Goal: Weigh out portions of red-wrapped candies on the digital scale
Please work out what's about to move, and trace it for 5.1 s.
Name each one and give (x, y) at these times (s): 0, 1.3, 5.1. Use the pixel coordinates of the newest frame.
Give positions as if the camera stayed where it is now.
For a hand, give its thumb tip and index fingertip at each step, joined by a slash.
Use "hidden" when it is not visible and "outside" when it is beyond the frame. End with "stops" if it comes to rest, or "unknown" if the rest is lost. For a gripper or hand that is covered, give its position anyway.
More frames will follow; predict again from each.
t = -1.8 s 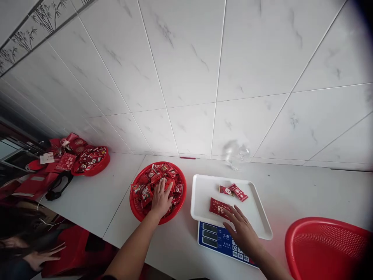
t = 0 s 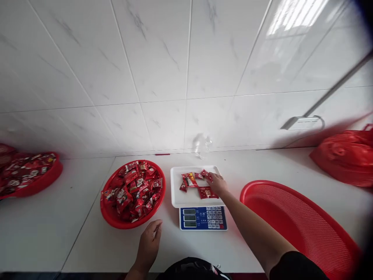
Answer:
left hand: (161, 226)/(164, 222) (172, 215)/(174, 210) (136, 196)/(138, 191)
right hand: (209, 179)/(209, 173) (200, 193)/(206, 177) (227, 208)/(226, 198)

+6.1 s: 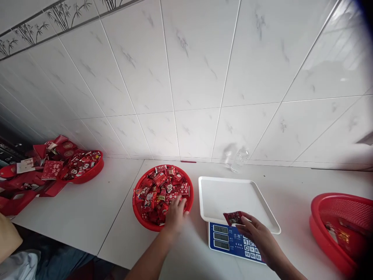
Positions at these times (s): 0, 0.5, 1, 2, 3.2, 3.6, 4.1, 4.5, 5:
red and black candy: (233, 218) (241, 201) (241, 201) (241, 201) (241, 201) (241, 201) (241, 201) hidden hidden
red candy with white pattern: hidden hidden (217, 202) (231, 191) stops
red candy with white pattern: hidden hidden (200, 229) (215, 198) (215, 198) (215, 198) (215, 198) (215, 198) (223, 192)
red patterned candy with white edge: hidden hidden hidden (184, 192) (232, 206) (232, 206) (232, 206) (231, 206) (228, 206)
orange-red square packet: hidden hidden hidden hidden hidden (225, 230) (254, 212) (250, 200) (250, 200)
left hand: (186, 211)/(187, 199) (174, 187)/(179, 186) (206, 208)/(207, 214) (183, 194)/(188, 187) (156, 180)/(157, 175) (214, 221)/(217, 219) (200, 225)/(199, 224) (198, 231)/(197, 231) (190, 228)/(188, 227)
right hand: (238, 216)/(237, 213) (235, 224)/(232, 218) (222, 202)/(220, 200) (228, 242)/(223, 237) (241, 247)/(232, 244) (227, 233)/(222, 230) (245, 218)/(250, 204) (216, 208)/(217, 192) (234, 216)/(223, 206)

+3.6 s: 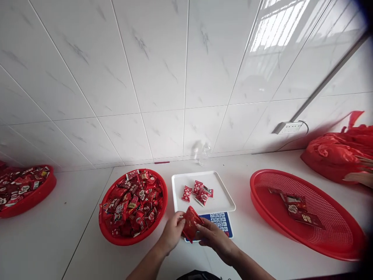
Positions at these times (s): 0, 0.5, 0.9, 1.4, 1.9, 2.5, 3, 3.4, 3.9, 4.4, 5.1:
red candy with white pattern: (187, 194) (187, 194) (187, 194) (193, 188) stops
orange-red square packet: (191, 223) (216, 199) (213, 188) stops
small red candy with round emblem: hidden hidden hidden hidden hidden hidden (196, 256) (201, 250) (198, 245) stops
left hand: (186, 217)/(189, 214) (174, 225)/(173, 224) (172, 231)/(172, 231) (164, 231)/(164, 230) (141, 224)/(142, 214) (136, 217)/(139, 212) (206, 269)/(206, 259) (139, 214)/(135, 201) (136, 204)/(136, 200) (134, 199)/(132, 203) (123, 207)/(127, 198)
right hand: (197, 224)/(193, 223) (212, 206)/(215, 192) (188, 203)/(189, 188) (203, 206)/(194, 200) (196, 205)/(194, 191) (206, 244)/(201, 233) (197, 252)/(196, 266) (203, 240)/(206, 259) (200, 237)/(202, 253) stops

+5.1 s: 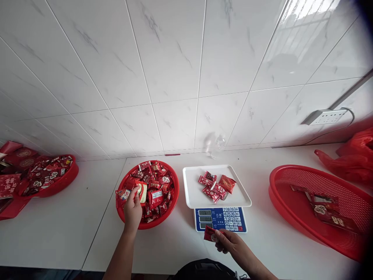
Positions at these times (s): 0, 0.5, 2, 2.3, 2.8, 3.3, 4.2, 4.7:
small red candy with round emblem: (212, 234) (211, 235) (204, 227) (189, 222) (189, 221) (191, 221) (205, 229) (220, 228)
red packet with pale label: (156, 198) (156, 198) (201, 245) (188, 240) (190, 239) (192, 239) (210, 249) (223, 248)
red packet with colorful white and yellow print: (141, 192) hidden (127, 195) stops
left hand: (137, 195)/(140, 187) (156, 200)/(155, 195) (200, 218)/(200, 221) (186, 217)/(185, 217) (187, 216)/(186, 216) (189, 216)/(188, 216) (204, 225)/(201, 223) (217, 222)/(215, 220)
right hand: (215, 229)/(215, 243) (216, 229)/(215, 243) (213, 217)/(211, 217) (218, 202)/(216, 190) (202, 193)/(199, 182) (217, 186)/(220, 176) (216, 196)/(212, 182) (230, 200)/(226, 188)

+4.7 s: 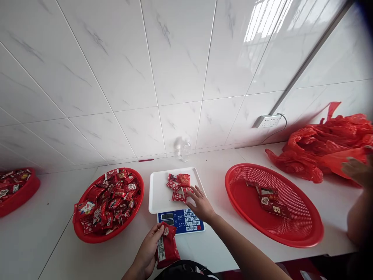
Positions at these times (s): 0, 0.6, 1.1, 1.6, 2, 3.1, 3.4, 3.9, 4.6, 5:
red candy with white pattern: (173, 185) (173, 185) (173, 185) (173, 185) (171, 184) (241, 197) (241, 197) (241, 197) hidden hidden
red patterned candy with white edge: (179, 196) (184, 188) (187, 189) (240, 186) (242, 208) stops
orange-red square packet: (184, 180) (184, 180) (184, 180) (184, 180) (184, 180) (184, 180) (183, 180) (210, 175) hidden hidden
small red candy with round emblem: (168, 231) (155, 226) (154, 228) (157, 228) (153, 222) (157, 227) (157, 224) (156, 225) (178, 197) (181, 177)
red packet with pale label: (167, 250) (152, 244) (150, 246) (154, 246) (150, 239) (154, 244) (154, 240) (152, 240) (172, 211) (164, 192)
left hand: (166, 225)/(166, 224) (155, 221)/(156, 222) (154, 223)/(155, 222) (157, 222)/(158, 222) (153, 218)/(154, 217) (158, 223)/(158, 223) (157, 218)/(158, 218) (156, 220)/(156, 220) (174, 200)/(173, 195) (147, 191)/(147, 180)
right hand: (186, 202)/(185, 191) (187, 196)/(182, 191) (188, 188)/(187, 188) (245, 189)/(243, 186) (170, 188)/(169, 177) (206, 188)/(210, 177) (175, 191)/(175, 180) (208, 180)/(207, 177) (181, 194)/(180, 194) (194, 193)/(193, 188)

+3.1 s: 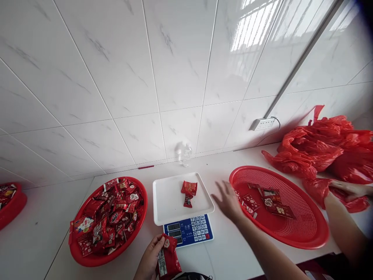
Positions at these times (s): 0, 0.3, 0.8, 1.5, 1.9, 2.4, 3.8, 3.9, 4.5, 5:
orange-red square packet: (189, 188) (190, 187) (220, 181) hidden hidden hidden hidden hidden hidden hidden
small red candy with round emblem: (169, 242) (169, 238) (167, 240) (187, 205) (188, 183) stops
red packet with pale label: (168, 263) (168, 258) (165, 257) (183, 222) (173, 201) (173, 201) (173, 201) (173, 201) (177, 198) (176, 198)
square red candy packet: hidden hidden hidden hidden hidden hidden (176, 198) (183, 201) (187, 194) (188, 195)
left hand: (167, 236)/(167, 236) (166, 231)/(167, 230) (165, 234)/(164, 233) (182, 209)/(179, 204) (152, 201)/(150, 189) (133, 209)/(131, 204) (174, 192)/(173, 191) (176, 193)/(172, 187) (177, 203)/(173, 190) (127, 213)/(131, 206)
right hand: (213, 194)/(216, 182) (180, 199)/(179, 187) (215, 186)/(213, 182) (188, 202)/(187, 201) (201, 200)/(199, 195) (204, 216)/(200, 213) (194, 220)/(189, 210) (194, 217)/(190, 207) (189, 210)/(186, 198) (213, 236)/(208, 228)

